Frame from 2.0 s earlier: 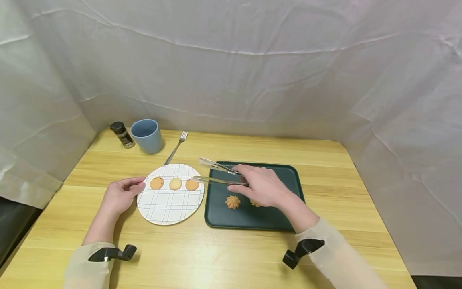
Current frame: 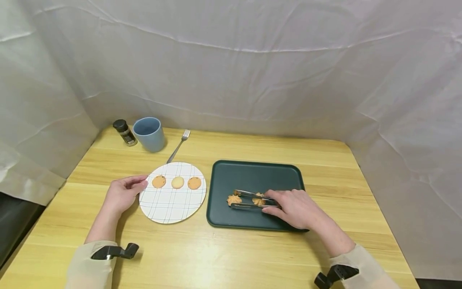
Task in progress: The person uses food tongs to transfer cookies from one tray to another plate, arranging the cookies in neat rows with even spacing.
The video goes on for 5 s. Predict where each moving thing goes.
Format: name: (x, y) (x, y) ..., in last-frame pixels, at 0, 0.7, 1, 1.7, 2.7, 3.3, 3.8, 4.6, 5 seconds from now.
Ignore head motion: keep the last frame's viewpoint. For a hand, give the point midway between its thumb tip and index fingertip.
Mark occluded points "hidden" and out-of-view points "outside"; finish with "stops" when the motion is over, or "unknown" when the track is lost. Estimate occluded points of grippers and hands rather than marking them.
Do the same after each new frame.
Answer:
metal food tongs: (258, 201) (257, 200) (256, 200) (251, 199) (256, 197) (257, 195) (247, 191) (225, 191) (211, 197)
flower-shaped cookie: (234, 200) (232, 198) (231, 198) (230, 198) (236, 193) (237, 192) (226, 190) (204, 190) (191, 196)
right hand: (265, 204) (263, 203) (263, 203) (258, 203) (260, 201) (263, 201) (254, 199) (232, 196) (218, 201)

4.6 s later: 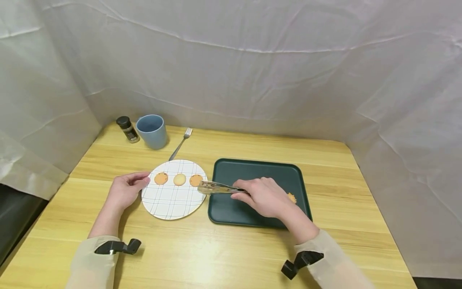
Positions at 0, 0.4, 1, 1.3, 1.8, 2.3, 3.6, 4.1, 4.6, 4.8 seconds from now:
metal food tongs: (227, 189) (213, 194) (206, 197) (205, 198) (215, 194) (218, 194) (223, 190) (246, 187) (264, 188) (271, 191)
flower-shaped cookie: (206, 188) (193, 194) (189, 197) (188, 198) (190, 197) (193, 195) (193, 199) stops
right hand: (233, 194) (220, 198) (214, 200) (213, 201) (220, 198) (223, 201) (230, 195) (251, 192) (269, 194) (275, 196)

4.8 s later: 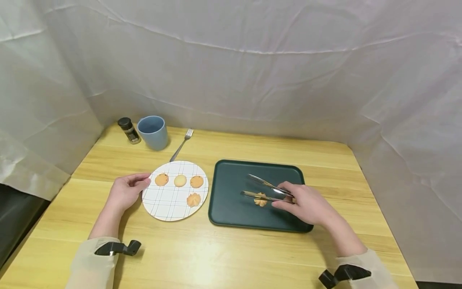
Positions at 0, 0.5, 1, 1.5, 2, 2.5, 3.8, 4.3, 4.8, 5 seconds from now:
metal food tongs: (271, 192) (281, 197) (283, 201) (282, 201) (282, 201) (282, 201) (269, 191) (260, 187) (249, 185) (246, 184)
flower-shaped cookie: (261, 199) (261, 199) (261, 198) (260, 197) (260, 197) (260, 195) (244, 187) (235, 185) (225, 183) (221, 183)
right hand: (276, 197) (286, 201) (289, 205) (290, 205) (289, 205) (289, 205) (276, 195) (267, 193) (257, 191) (254, 190)

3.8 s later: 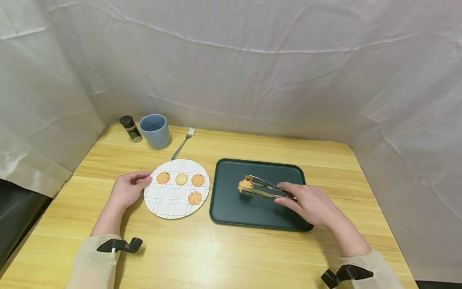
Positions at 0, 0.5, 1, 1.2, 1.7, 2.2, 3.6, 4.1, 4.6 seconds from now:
metal food tongs: (270, 189) (261, 186) (251, 184) (247, 183) (237, 182) (220, 181) (197, 195) (198, 194) (210, 189)
flower-shaped cookie: (245, 185) (236, 183) (226, 182) (223, 181) (213, 181) (197, 181) (175, 196) stops
right hand: (277, 194) (268, 191) (259, 190) (255, 189) (245, 187) (229, 185) (203, 196) (205, 196) (217, 192)

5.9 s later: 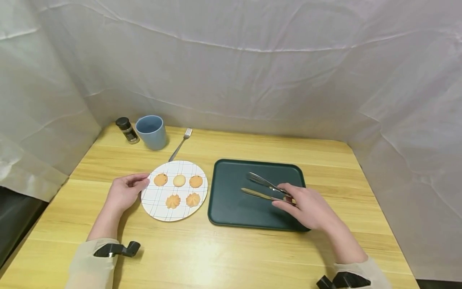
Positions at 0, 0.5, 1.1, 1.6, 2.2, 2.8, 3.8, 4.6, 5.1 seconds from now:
metal food tongs: (269, 190) (288, 196) (308, 204) (311, 205) (311, 205) (303, 202) (293, 197) (279, 195) (268, 195)
flower-shaped cookie: (288, 199) (288, 199) (288, 199) (291, 198) (289, 197) (281, 195) (270, 191) (255, 190) (244, 191)
right hand: (276, 197) (293, 202) (313, 210) (317, 211) (318, 213) (311, 209) (299, 202) (285, 200) (273, 199)

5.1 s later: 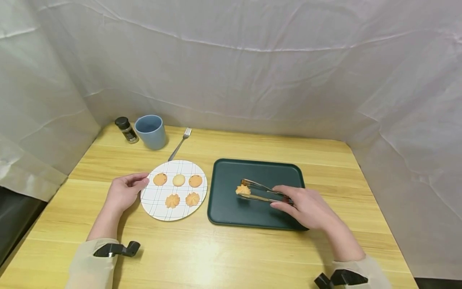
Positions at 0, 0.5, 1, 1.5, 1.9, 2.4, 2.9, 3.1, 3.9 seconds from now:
metal food tongs: (267, 194) (254, 192) (242, 191) (231, 189) (216, 188) (196, 191) (183, 192) (178, 192) (173, 194)
flower-shaped cookie: (243, 190) (230, 191) (218, 190) (207, 189) (193, 187) (172, 192) (160, 194) (156, 195) (154, 196)
right hand: (272, 198) (260, 197) (248, 195) (237, 193) (223, 191) (203, 193) (191, 194) (185, 193) (180, 194)

